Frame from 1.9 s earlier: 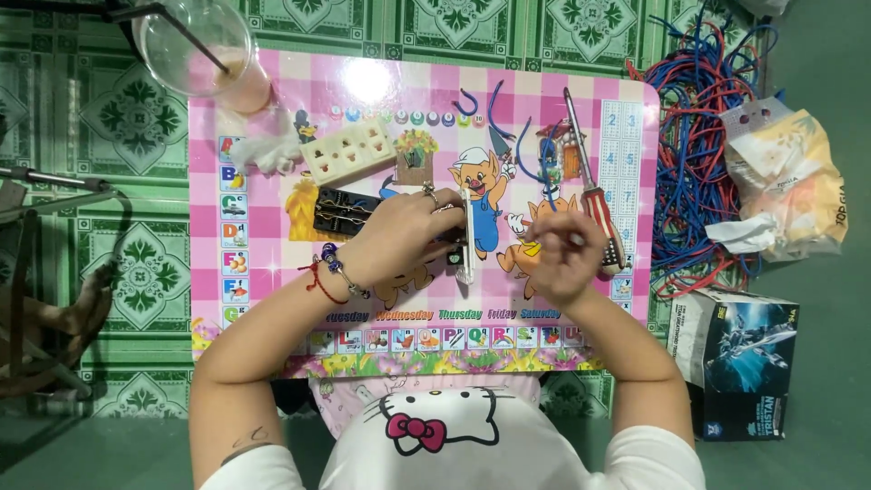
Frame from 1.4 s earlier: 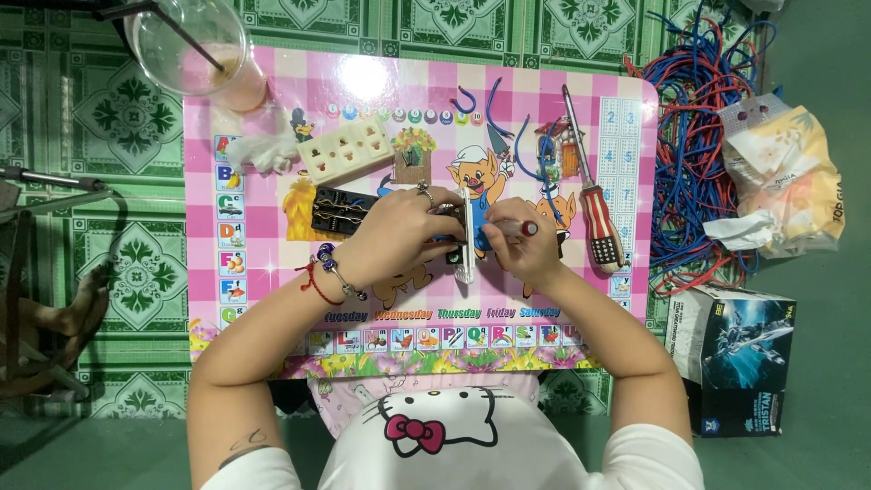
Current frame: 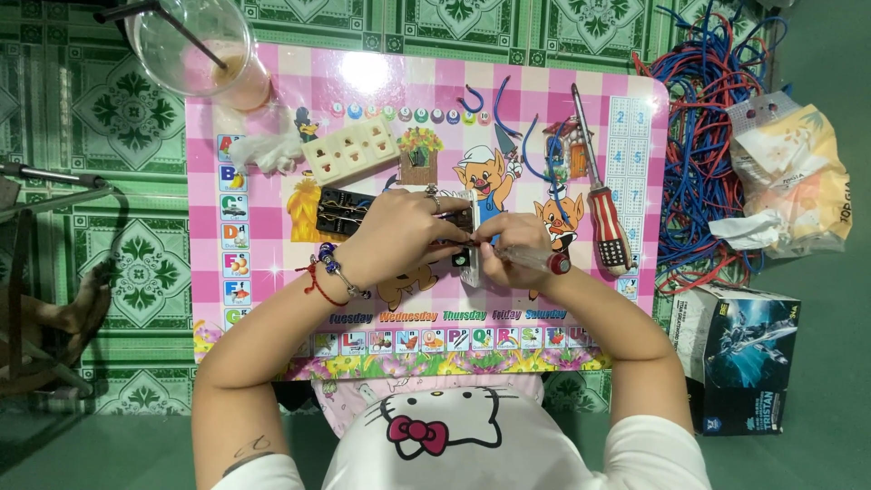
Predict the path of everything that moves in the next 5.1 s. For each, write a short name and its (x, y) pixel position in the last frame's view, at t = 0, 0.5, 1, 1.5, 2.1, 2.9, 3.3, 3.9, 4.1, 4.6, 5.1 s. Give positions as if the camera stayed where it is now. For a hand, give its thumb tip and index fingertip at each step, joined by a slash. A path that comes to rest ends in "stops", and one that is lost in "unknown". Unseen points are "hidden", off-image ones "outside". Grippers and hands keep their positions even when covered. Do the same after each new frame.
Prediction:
small clear tester screwdriver with red cap: (523, 255) (501, 251) (503, 256) (502, 236) (497, 233) (503, 250) (512, 241) (508, 247) (505, 245) (485, 250) (497, 249)
right hand: (481, 242)/(509, 259) (466, 244)/(487, 250) (486, 256)/(470, 250) (474, 240)/(468, 236) (477, 239)/(475, 220) (477, 252)/(513, 233) (507, 243)/(520, 228) (511, 242)/(506, 234) (501, 244)/(498, 233) (491, 247)/(484, 242) (495, 249)/(499, 242)

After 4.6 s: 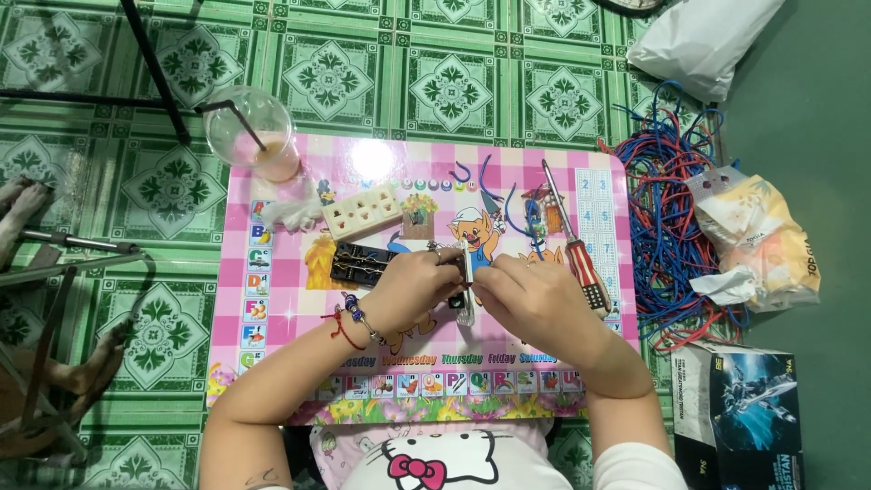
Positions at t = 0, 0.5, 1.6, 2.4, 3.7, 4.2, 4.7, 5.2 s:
small clear tester screwdriver with red cap: (476, 284) (486, 283) (477, 288) (480, 290) (497, 289) (486, 285) stops
right hand: (481, 282)/(475, 276) (484, 284)/(487, 276) (486, 292)/(482, 288) (491, 294)/(481, 289) (507, 283)/(513, 288) (492, 283)/(498, 287) (489, 284)/(489, 275) (489, 287)/(483, 280)

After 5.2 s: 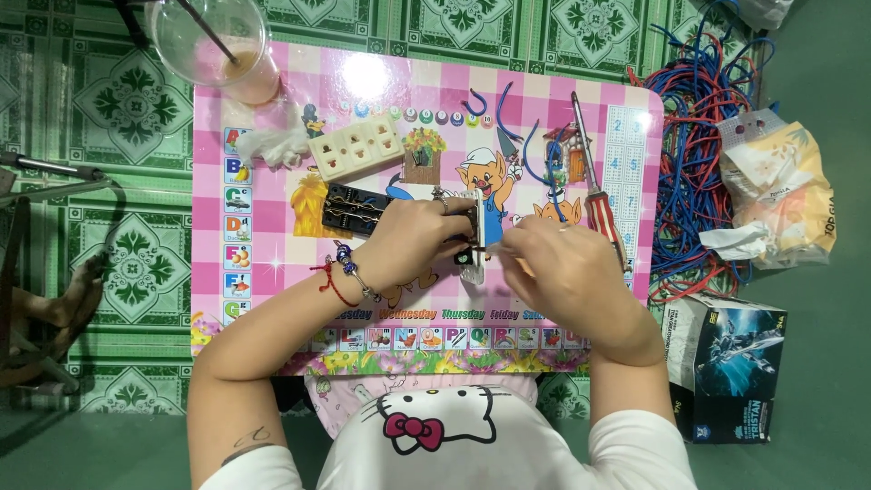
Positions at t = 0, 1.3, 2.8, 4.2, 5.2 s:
small clear tester screwdriver with red cap: (499, 249) (498, 248) (477, 256) (489, 243) (494, 259)
right hand: (505, 249)/(500, 242) (506, 247)/(500, 244) (485, 260)/(476, 263) (478, 246)/(477, 236) (479, 264)/(480, 256)

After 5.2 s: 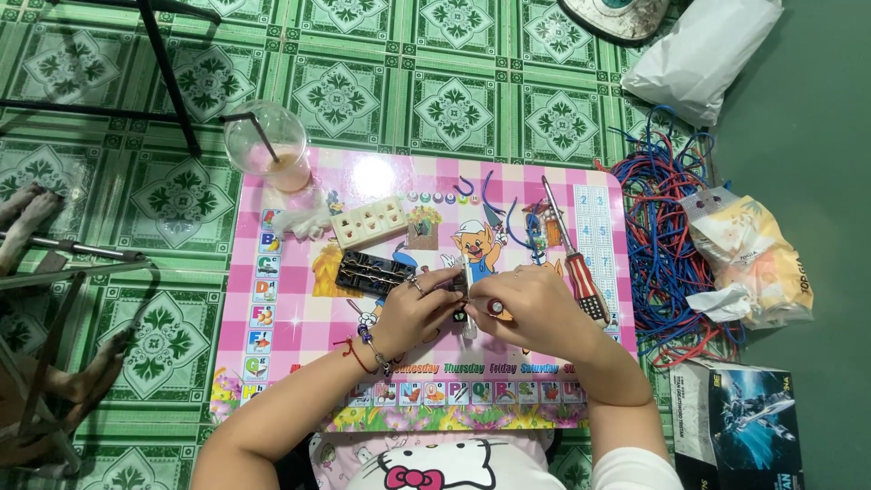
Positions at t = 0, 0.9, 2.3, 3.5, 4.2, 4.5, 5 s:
small clear tester screwdriver with red cap: (483, 304) (485, 306) (491, 285) (490, 291) (489, 291) (487, 291) (480, 291)
right hand: (471, 308)/(471, 301) (472, 306)/(479, 307) (485, 289)/(491, 274) (481, 290)/(489, 280) (481, 289)/(488, 283) (477, 291)/(485, 283) (472, 292)/(478, 285)

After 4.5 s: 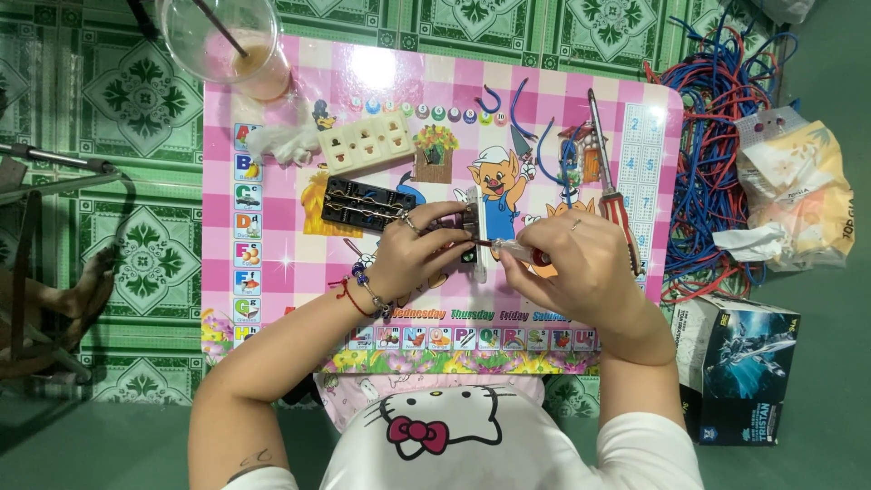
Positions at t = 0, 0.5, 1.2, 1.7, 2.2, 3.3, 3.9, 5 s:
small clear tester screwdriver with red cap: (516, 250) (507, 248) (500, 262) (491, 250) (498, 246) (500, 246) (493, 247) (500, 249)
right hand: (503, 248)/(516, 241) (496, 247)/(506, 243) (483, 279)/(477, 272) (493, 257)/(491, 253) (496, 250)/(498, 249) (507, 249)/(503, 253) (495, 255)/(497, 251) (502, 250)/(501, 252)

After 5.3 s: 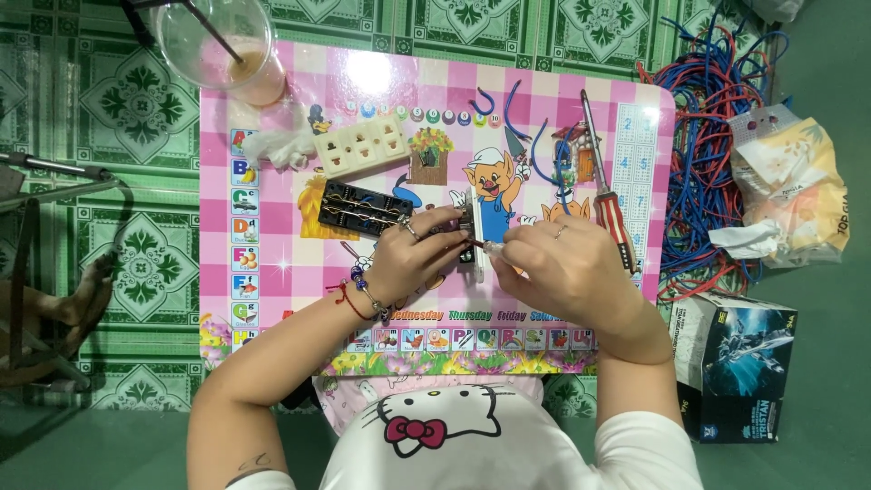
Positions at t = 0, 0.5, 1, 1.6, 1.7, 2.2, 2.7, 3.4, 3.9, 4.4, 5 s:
small clear tester screwdriver with red cap: (497, 248) (496, 247) (491, 244) (488, 244) (487, 244) (491, 247) (485, 248) (563, 268) hidden hidden (593, 229)
right hand: (497, 253)/(497, 253) (495, 252)/(500, 251) (490, 245)/(495, 245) (485, 248)/(491, 248) (486, 249)/(492, 249) (488, 251)/(496, 251) (481, 250)/(486, 254) (564, 255)/(578, 258) (474, 241)/(492, 232) (469, 233)/(487, 226) (573, 216)/(575, 239)

